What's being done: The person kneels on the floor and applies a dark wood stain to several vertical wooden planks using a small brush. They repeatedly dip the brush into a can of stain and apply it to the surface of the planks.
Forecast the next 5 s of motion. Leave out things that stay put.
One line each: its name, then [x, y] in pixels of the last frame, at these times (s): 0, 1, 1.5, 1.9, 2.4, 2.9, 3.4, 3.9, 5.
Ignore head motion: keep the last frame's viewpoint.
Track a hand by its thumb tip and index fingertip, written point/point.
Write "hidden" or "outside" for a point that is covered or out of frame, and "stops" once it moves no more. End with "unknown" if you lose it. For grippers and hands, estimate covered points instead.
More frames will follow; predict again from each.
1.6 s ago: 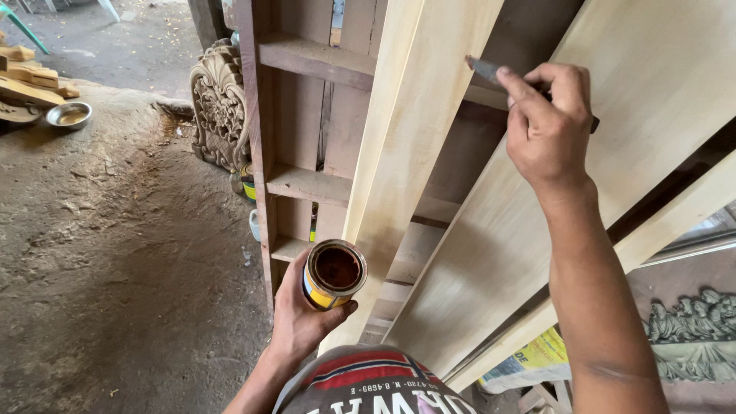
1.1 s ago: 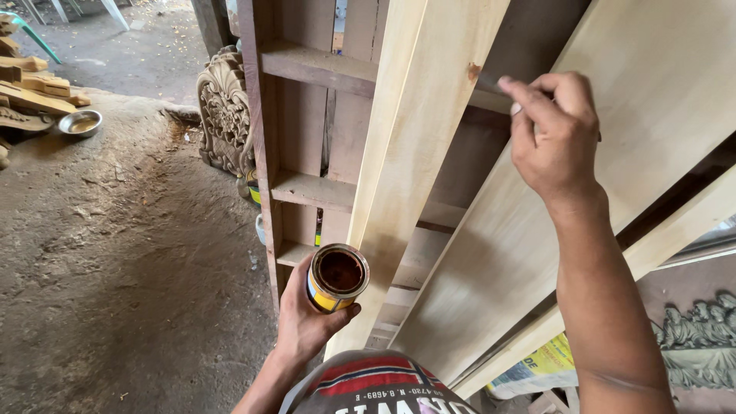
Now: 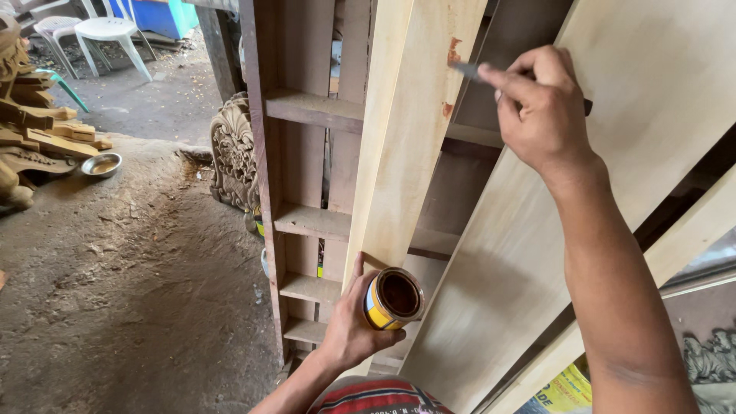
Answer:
yellow can of brown stain: [392, 300] [392, 296] [391, 295] [384, 295] [388, 290] [377, 286] [371, 287] stops
thin metal applicator blade: [497, 79] [489, 53] [489, 71] [477, 158] [461, 268] [503, 104] [501, 31] [493, 29] [500, 24]
left hand: [400, 334]/[385, 273] [400, 333]/[382, 270] [399, 331]/[382, 269] [395, 329]/[372, 267] [400, 324]/[378, 262] [393, 323]/[367, 263] [390, 323]/[361, 261] [388, 322]/[357, 260] [382, 322]/[352, 262]
right hand: [507, 85]/[486, 74] [497, 67]/[476, 48] [493, 75]/[478, 65] [481, 207]/[461, 195] [424, 292]/[412, 267] [517, 113]/[512, 107] [518, 56]/[502, 28] [510, 47]/[490, 22] [499, 30]/[484, 11]

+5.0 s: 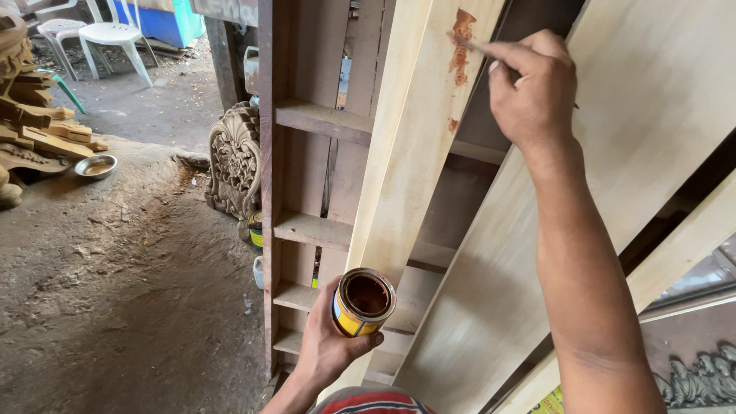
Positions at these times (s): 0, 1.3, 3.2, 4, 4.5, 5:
yellow can of brown stain: [363, 302] [353, 300] [416, 409] outside outside [386, 408]
thin metal applicator blade: [497, 58] [490, 95] hidden hidden [555, 317] outside
long pale wooden plank: [408, 175] [408, 175] hidden hidden [585, 335] [585, 335]
left hand: [378, 337]/[351, 276] [371, 335]/[342, 273] outside/[394, 381] outside/[420, 392] outside/[406, 390] outside/[370, 372]
right hand: [496, 63]/[482, 46] [505, 117]/[497, 96] unknown

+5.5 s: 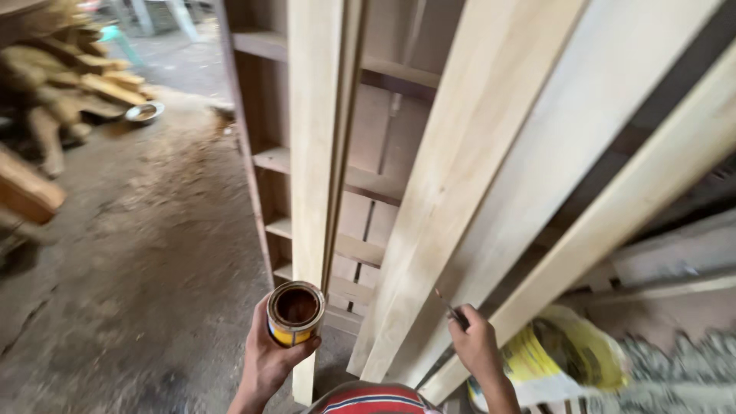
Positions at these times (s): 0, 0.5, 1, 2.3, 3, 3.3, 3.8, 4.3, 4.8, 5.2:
yellow can of brown stain: [294, 314] [289, 362] [238, 383] [229, 366] [230, 366] [232, 365] [254, 374] outside outside outside
thin metal applicator blade: [457, 314] [444, 296] [372, 279] [366, 65] [354, 46] [333, 177] [311, 312] [317, 395] outside outside
left hand: [317, 339]/[284, 289] [325, 377]/[262, 338] [272, 407]/[213, 366] [251, 393]/[210, 345] [254, 391]/[209, 345] [253, 391]/[211, 345] [275, 404]/[235, 356] outside/[263, 402] outside outside
right hand: [450, 316]/[453, 313] [444, 299]/[442, 293] [378, 283]/[370, 272] [383, 77]/[354, 57] [372, 56]/[343, 44] [379, 53]/[349, 42] [310, 328]/[309, 328] outside/[305, 385] outside outside

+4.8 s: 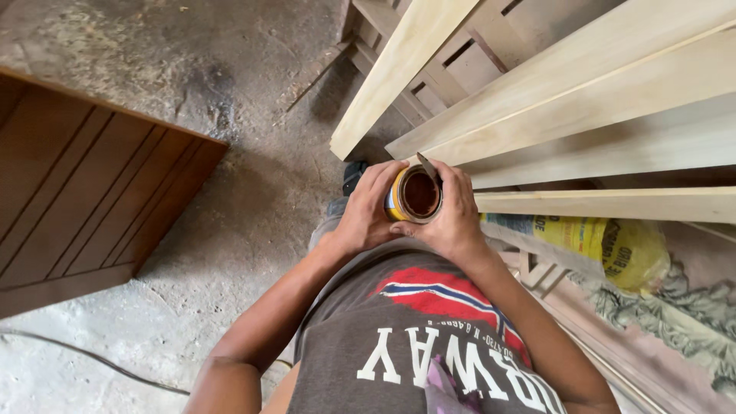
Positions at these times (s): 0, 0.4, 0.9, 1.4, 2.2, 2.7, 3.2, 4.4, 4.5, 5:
yellow can of brown stain: [414, 195] [400, 210] [451, 211] [521, 215] [585, 235] [567, 242] [571, 240] [587, 239] [584, 256] [610, 316]
thin metal applicator blade: [430, 170] [433, 184] [496, 200] [577, 219] [646, 242] [639, 249] [633, 255] [645, 259] [643, 280] [669, 359]
long pale wooden plank: [408, 52] [408, 52] [408, 52] [408, 52] [408, 52] [408, 52] outside outside outside outside
left hand: [413, 226]/[403, 165] [360, 232]/[347, 177] [289, 182]/[282, 164] [354, 149]/[353, 126] [471, 97]/[451, 46] outside outside outside outside outside
right hand: [391, 229]/[434, 163] [392, 227]/[429, 190] [441, 219]/[482, 201] [511, 222]/[558, 212] [565, 237]/[619, 228] [551, 246]/[606, 243] [560, 243]/[607, 246] [573, 240]/[619, 251] [571, 251]/[617, 267] [599, 307]/[648, 333]

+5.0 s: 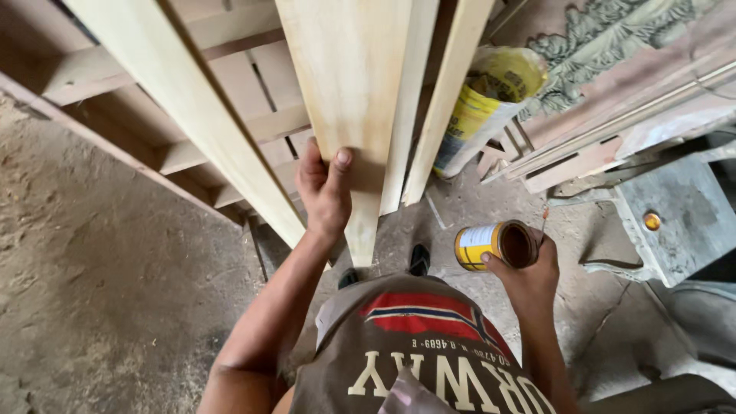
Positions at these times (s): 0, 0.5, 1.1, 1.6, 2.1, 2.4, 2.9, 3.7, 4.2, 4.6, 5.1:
yellow can of brown stain: [496, 247] [536, 222] [555, 186] [549, 189] [553, 189] [532, 172] [478, 164] [415, 176] [427, 163] [420, 161] [422, 150]
thin metal applicator blade: [543, 228] [581, 199] hidden hidden [589, 163] hidden hidden outside outside outside outside
long pale wooden plank: [348, 98] [404, 56] [409, 46] [434, 40] outside stops
left hand: [344, 149]/[343, 149] [388, 93]/[386, 101] [377, 59]/[358, 67] [409, 52]/[421, 23] [418, 36]/[420, 13] [500, 156]/[478, 103] [481, 196]/[454, 143] [450, 188]/[388, 168] [462, 175]/[393, 154] [455, 173]/[388, 153] [456, 166]/[390, 140]
right hand: [484, 253]/[520, 228] [528, 228]/[563, 202] [550, 195]/[577, 169] [546, 199]/[565, 175] [550, 193]/[573, 173] [530, 180]/[547, 158] [472, 186]/[487, 140] [527, 0]/outside outside outside outside

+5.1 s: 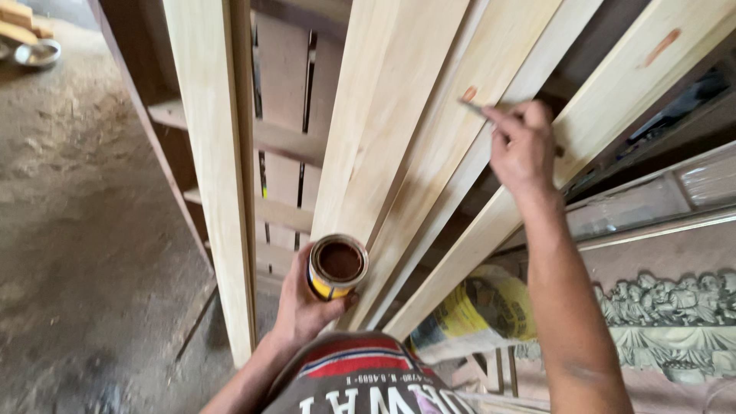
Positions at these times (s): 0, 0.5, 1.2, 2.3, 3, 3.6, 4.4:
yellow can of brown stain: [337, 267] [332, 263] [282, 296] [277, 317] [305, 333] [334, 324] [385, 318]
thin metal applicator blade: [489, 116] [475, 148] [451, 278] [409, 292] [390, 296] [364, 298] [419, 291]
left hand: [353, 298]/[320, 243] [347, 292]/[320, 238] [303, 318]/[269, 275] [304, 337]/[258, 300] [325, 357]/[288, 309] [340, 356]/[325, 298] [345, 299]/[349, 241]
right hand: [499, 123]/[490, 104] [480, 159]/[480, 147] [453, 285]/[453, 281] [411, 300]/[411, 294] [397, 305]/[392, 292] [351, 330]/[366, 298] [376, 325]/[410, 304]

